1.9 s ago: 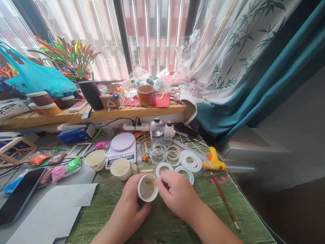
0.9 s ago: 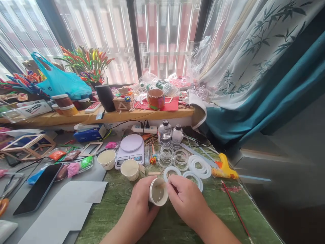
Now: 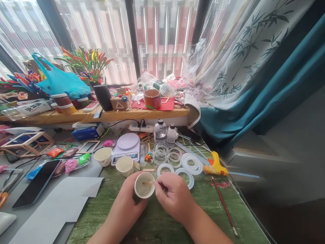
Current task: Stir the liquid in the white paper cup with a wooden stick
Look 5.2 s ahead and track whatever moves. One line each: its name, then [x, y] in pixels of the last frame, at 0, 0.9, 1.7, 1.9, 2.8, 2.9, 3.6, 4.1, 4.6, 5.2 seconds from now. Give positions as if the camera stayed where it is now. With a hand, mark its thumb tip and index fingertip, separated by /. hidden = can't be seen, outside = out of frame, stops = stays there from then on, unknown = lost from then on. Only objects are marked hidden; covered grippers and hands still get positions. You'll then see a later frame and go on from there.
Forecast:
wooden stir stick: [149, 182] [148, 187] [153, 184] [153, 180] [152, 180] [153, 180] [154, 176] [152, 179] [155, 179] [152, 181]
right hand: [158, 185]/[165, 194] [156, 184]/[160, 193] [159, 180]/[164, 189] [159, 180]/[165, 189] [159, 181]/[166, 191] [160, 179]/[166, 189] [161, 177]/[164, 186] [160, 180]/[164, 189] [158, 181]/[163, 191] [159, 180]/[166, 190]

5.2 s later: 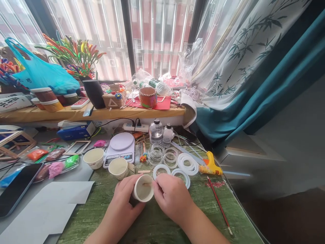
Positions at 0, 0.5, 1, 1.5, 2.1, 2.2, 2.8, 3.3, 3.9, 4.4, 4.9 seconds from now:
wooden stir stick: [148, 184] [148, 177] [146, 180] [145, 188] [149, 176] [150, 175] [148, 179] [150, 177] [149, 179] [151, 175] [152, 176]
right hand: [156, 182]/[162, 193] [159, 176]/[160, 186] [157, 173]/[159, 183] [153, 182]/[159, 192] [161, 169]/[159, 178] [162, 168]/[160, 177] [157, 177]/[161, 189] [162, 168]/[160, 177] [158, 177]/[161, 188] [163, 166]/[162, 176] [164, 167]/[162, 177]

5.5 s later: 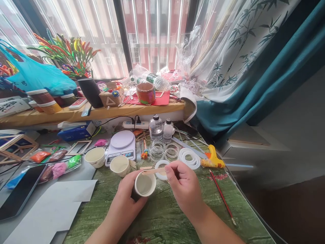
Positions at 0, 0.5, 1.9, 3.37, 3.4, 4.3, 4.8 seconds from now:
wooden stir stick: [154, 171] [155, 171] [150, 176] [146, 181] [147, 179] [148, 178] [152, 172]
right hand: [166, 167]/[165, 176] [167, 170]/[167, 180] [156, 179]/[164, 191] [156, 172]/[160, 182] [157, 170]/[161, 180] [157, 168]/[161, 176] [163, 161]/[164, 170]

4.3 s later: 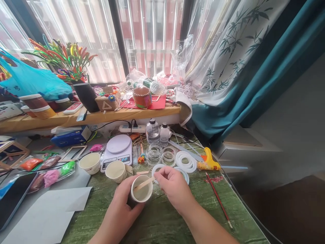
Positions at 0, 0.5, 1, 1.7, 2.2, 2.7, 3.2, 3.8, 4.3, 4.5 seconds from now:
wooden stir stick: [145, 183] [149, 177] [146, 182] [147, 180] [146, 187] [145, 187] [147, 188] [145, 187] [144, 185] [147, 183]
right hand: [154, 173]/[159, 181] [160, 165]/[161, 175] [154, 183]/[161, 193] [153, 181]/[157, 192] [152, 183]/[161, 193] [152, 185]/[160, 194] [153, 183]/[161, 193] stops

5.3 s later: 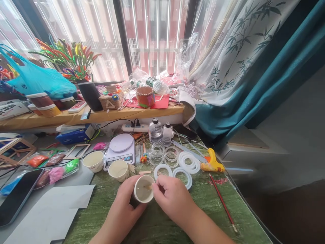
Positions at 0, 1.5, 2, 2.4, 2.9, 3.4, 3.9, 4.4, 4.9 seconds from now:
wooden stir stick: [148, 188] [145, 188] [145, 195] [147, 190] [150, 188] [146, 186] [149, 193] [148, 194] [149, 188]

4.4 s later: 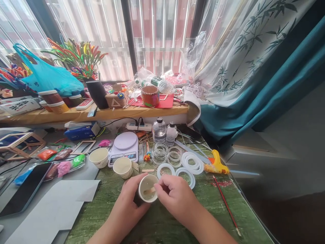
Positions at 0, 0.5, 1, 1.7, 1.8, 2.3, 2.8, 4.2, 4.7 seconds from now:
wooden stir stick: [150, 191] [152, 186] [150, 192] [154, 185] [152, 193] [152, 186] [154, 181] [152, 193] [153, 184]

